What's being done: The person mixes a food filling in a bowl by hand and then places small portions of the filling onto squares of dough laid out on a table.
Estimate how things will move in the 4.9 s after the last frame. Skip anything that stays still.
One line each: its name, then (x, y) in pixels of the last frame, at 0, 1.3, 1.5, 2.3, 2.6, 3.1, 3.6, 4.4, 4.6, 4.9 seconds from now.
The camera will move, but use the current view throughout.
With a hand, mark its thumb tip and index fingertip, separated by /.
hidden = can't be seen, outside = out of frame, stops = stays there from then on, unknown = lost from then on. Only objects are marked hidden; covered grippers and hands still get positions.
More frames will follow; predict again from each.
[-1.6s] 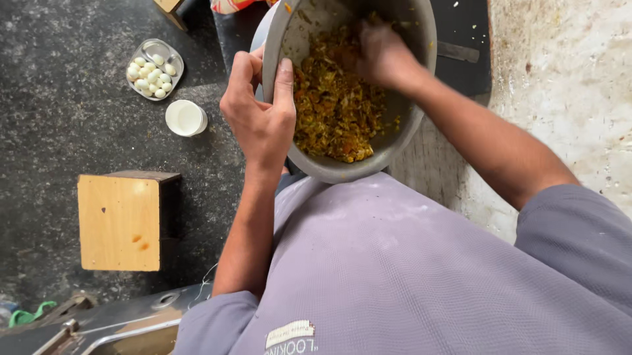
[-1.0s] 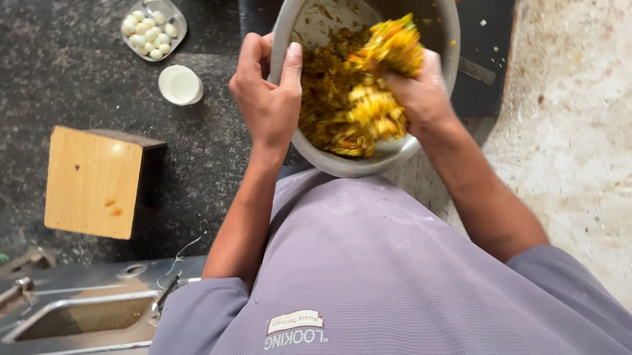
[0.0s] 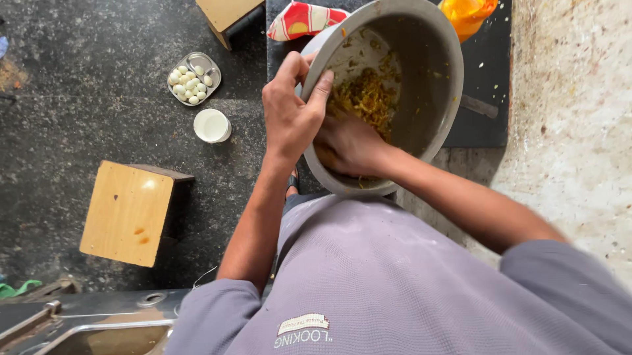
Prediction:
round metal bowl: (380, 96) (382, 123) (390, 121) (347, 104) (320, 116) (318, 131) (254, 209) (67, 246) (49, 224) outside
mass of yellow vegetable filling: (360, 106) (368, 140) (363, 148) (341, 143) (326, 156) (335, 172) (279, 230) (91, 256) (65, 232) outside
left hand: (326, 70)/(304, 83) (345, 85)/(336, 84) (348, 84)/(336, 88) (293, 101)/(287, 78) (272, 137)/(266, 125) (275, 171)/(269, 158) (242, 268)/(240, 266) (70, 284)/(69, 283) (51, 254)/(52, 260) outside
right hand: (321, 147)/(310, 126) (394, 111)/(389, 100) unknown

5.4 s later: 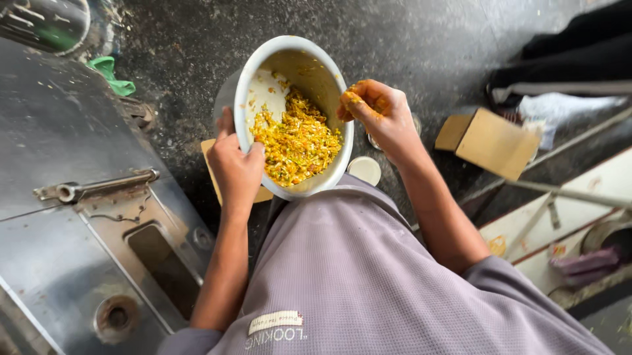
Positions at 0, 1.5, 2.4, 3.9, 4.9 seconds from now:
round metal bowl: (290, 116) outside outside hidden hidden
mass of yellow vegetable filling: (295, 143) outside outside hidden hidden
left hand: (255, 143)/(253, 125) outside outside unknown
right hand: (347, 96)/(345, 101) outside outside unknown

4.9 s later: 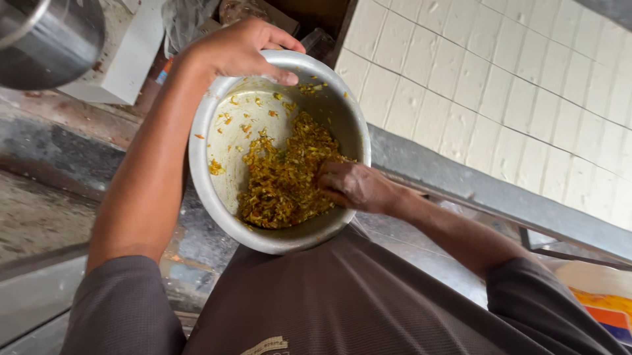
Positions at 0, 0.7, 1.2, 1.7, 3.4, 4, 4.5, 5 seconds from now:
round metal bowl: (279, 152) (250, 51) (223, 29) (237, 32) (255, 44) (254, 55) (263, 53) (280, 59)
mass of yellow vegetable filling: (286, 176) (263, 82) (240, 67) (247, 68) (263, 79) (264, 90) (282, 94) (288, 94)
small portion of filling: hidden (295, 89) (352, 79) (353, 85) stops
small portion of filling: hidden hidden hidden (371, 41) (384, 105) stops
small portion of filling: hidden hidden hidden hidden hidden (282, 136) (418, 114) (415, 112)
left hand: (292, 86)/(302, 55) outside outside outside outside outside outside outside
right hand: (322, 197)/(315, 182) (302, 94)/(288, 91) (354, 81)/(355, 77) (349, 14)/(344, 13) (283, 30)/(288, 29) (282, 120)/(273, 117) (440, 101)/(432, 100) (308, 48)/(309, 37)

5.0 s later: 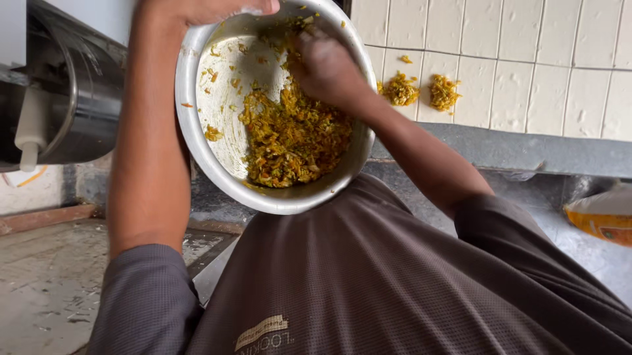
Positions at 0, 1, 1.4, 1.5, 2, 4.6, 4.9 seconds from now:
round metal bowl: (276, 101) (291, 159) (314, 160) (319, 157) (404, 125) (409, 96) (412, 95)
mass of yellow vegetable filling: (294, 134) (308, 192) (326, 194) (338, 189) (433, 149) (418, 132) (417, 135)
small portion of filling: hidden hidden (378, 193) (436, 138) (523, 57) (521, 97) (521, 97)
left hand: (266, 7)/(258, 11) (270, 93)/(260, 87) (308, 92)/(313, 59) (316, 89)/(321, 53) (422, 44)/(425, 10) (436, 21)/(413, 14) unknown
right hand: (304, 72)/(302, 58) (345, 223)/(336, 214) (389, 193)/(374, 197) (460, 130)/(441, 138) (527, 46)/(523, 43) outside (438, 117)/(432, 105)

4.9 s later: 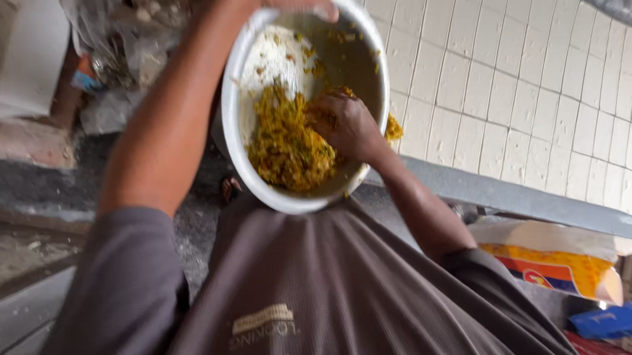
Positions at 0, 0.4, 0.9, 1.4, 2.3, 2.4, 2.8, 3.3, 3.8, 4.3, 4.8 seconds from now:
round metal bowl: (292, 100) (296, 100) (300, 92) (308, 90) (293, 96) (292, 95) (297, 94) (297, 89) (270, 108) (198, 138) (205, 110)
mass of yellow vegetable filling: (295, 140) (292, 143) (312, 135) (325, 137) (299, 138) (302, 137) (302, 137) (323, 133) (306, 132) (237, 163) (253, 138)
small portion of filling: hidden hidden (341, 173) (426, 131) (435, 117) stops
small portion of filling: hidden hidden hidden hidden hidden hidden (336, 162) (470, 132) (462, 114) stops
small portion of filling: hidden hidden hidden hidden hidden hidden hidden hidden (480, 80) (473, 127) (474, 137)
right hand: (308, 121)/(304, 108) (317, 147)/(312, 138) (343, 172)/(332, 170) (438, 127)/(431, 125) (331, 145)/(327, 139) (341, 143)/(336, 133) (334, 163)/(319, 164) (468, 137)/(466, 132) (491, 80)/(476, 74) (262, 150)/(250, 135) (454, 132)/(461, 134)

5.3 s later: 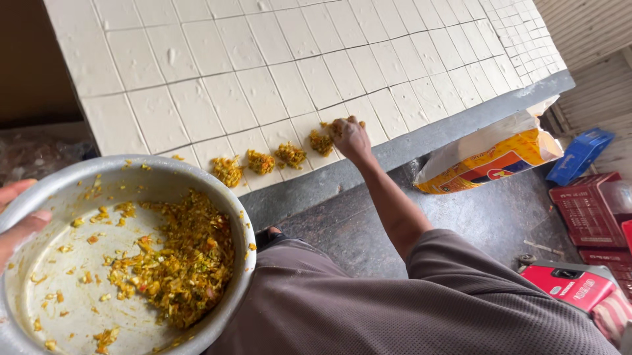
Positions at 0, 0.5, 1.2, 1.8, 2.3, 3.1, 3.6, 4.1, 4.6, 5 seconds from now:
round metal bowl: (120, 264) (121, 260) (125, 255) (138, 243) (109, 242) (201, 250) (159, 255) (119, 272) (124, 263) (116, 267)
mass of yellow vegetable filling: (178, 261) (179, 255) (180, 245) (194, 238) (167, 246) (243, 249) (208, 237) (159, 273) (171, 251) (157, 262)
small portion of filling: (338, 129) (330, 135) (274, 73) stops
left hand: (55, 211)/(47, 184) (53, 206)/(44, 174) (55, 204)/(45, 175) (74, 200)/(62, 174) (43, 211)/(33, 185) (137, 232)/(123, 205) (88, 210)/(73, 178) (41, 240)/(30, 209) (47, 226)/(35, 198) (39, 223)/(31, 194)
right hand: (333, 133)/(337, 125) (332, 134)/(330, 129) (323, 95)/(326, 84) (338, 77)/(344, 60) (365, 71)/(373, 59) (365, 70)/(373, 57) (354, 66)/(367, 48) (132, 217)/(121, 206) (134, 299)/(126, 286) (173, 288)/(165, 278)

